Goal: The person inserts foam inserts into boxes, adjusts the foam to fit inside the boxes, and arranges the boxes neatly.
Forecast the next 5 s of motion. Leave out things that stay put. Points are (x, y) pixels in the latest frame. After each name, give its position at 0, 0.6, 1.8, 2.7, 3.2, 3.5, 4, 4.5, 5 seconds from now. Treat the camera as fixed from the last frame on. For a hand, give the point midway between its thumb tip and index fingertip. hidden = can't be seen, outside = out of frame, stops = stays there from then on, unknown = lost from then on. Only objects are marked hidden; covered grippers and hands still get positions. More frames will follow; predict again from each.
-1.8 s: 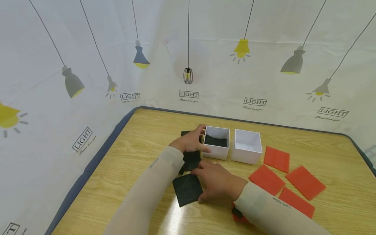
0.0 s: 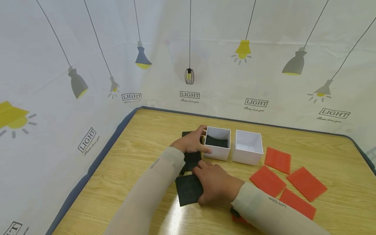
black foam square: (190, 189) (191, 190) (190, 191) (194, 190) (198, 188) (200, 186) (202, 186) (203, 186) (205, 188)
right hand: (196, 185) (194, 184) (190, 186) (192, 185) (197, 184) (199, 182) (200, 182) (202, 180) (203, 179)

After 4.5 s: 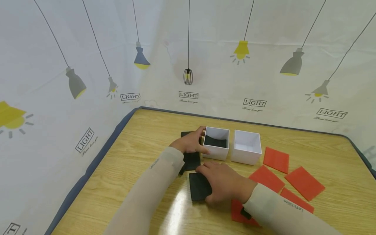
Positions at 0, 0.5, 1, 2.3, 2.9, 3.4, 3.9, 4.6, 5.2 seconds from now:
black foam square: (202, 186) (204, 189) (205, 191) (206, 189) (206, 189) (206, 189) (207, 187) (211, 178) (215, 167)
right hand: (201, 181) (202, 179) (200, 186) (199, 185) (200, 187) (200, 187) (201, 184) (206, 175) (211, 166)

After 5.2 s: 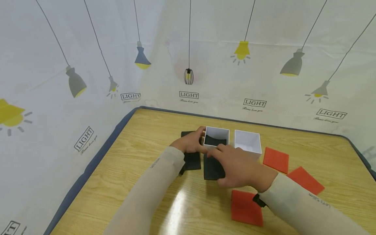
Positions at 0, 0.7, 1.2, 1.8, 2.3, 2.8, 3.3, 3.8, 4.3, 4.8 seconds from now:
black foam square: (216, 167) (218, 159) (217, 154) (217, 148) (217, 142) (216, 138) stops
right hand: (212, 166) (214, 159) (214, 154) (215, 147) (214, 143) (214, 139) (214, 137) stops

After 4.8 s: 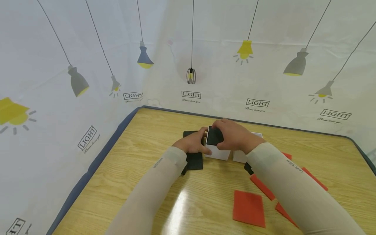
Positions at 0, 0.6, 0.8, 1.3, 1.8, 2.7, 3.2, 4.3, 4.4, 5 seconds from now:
right hand: (214, 136) (215, 134) (214, 134) (214, 138) (214, 139) (214, 144) stops

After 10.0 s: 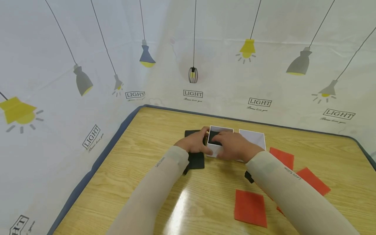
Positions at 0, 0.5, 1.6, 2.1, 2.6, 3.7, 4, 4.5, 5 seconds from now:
right hand: (214, 146) (214, 148) (214, 143) (220, 148) (216, 152) (200, 166) (198, 166) stops

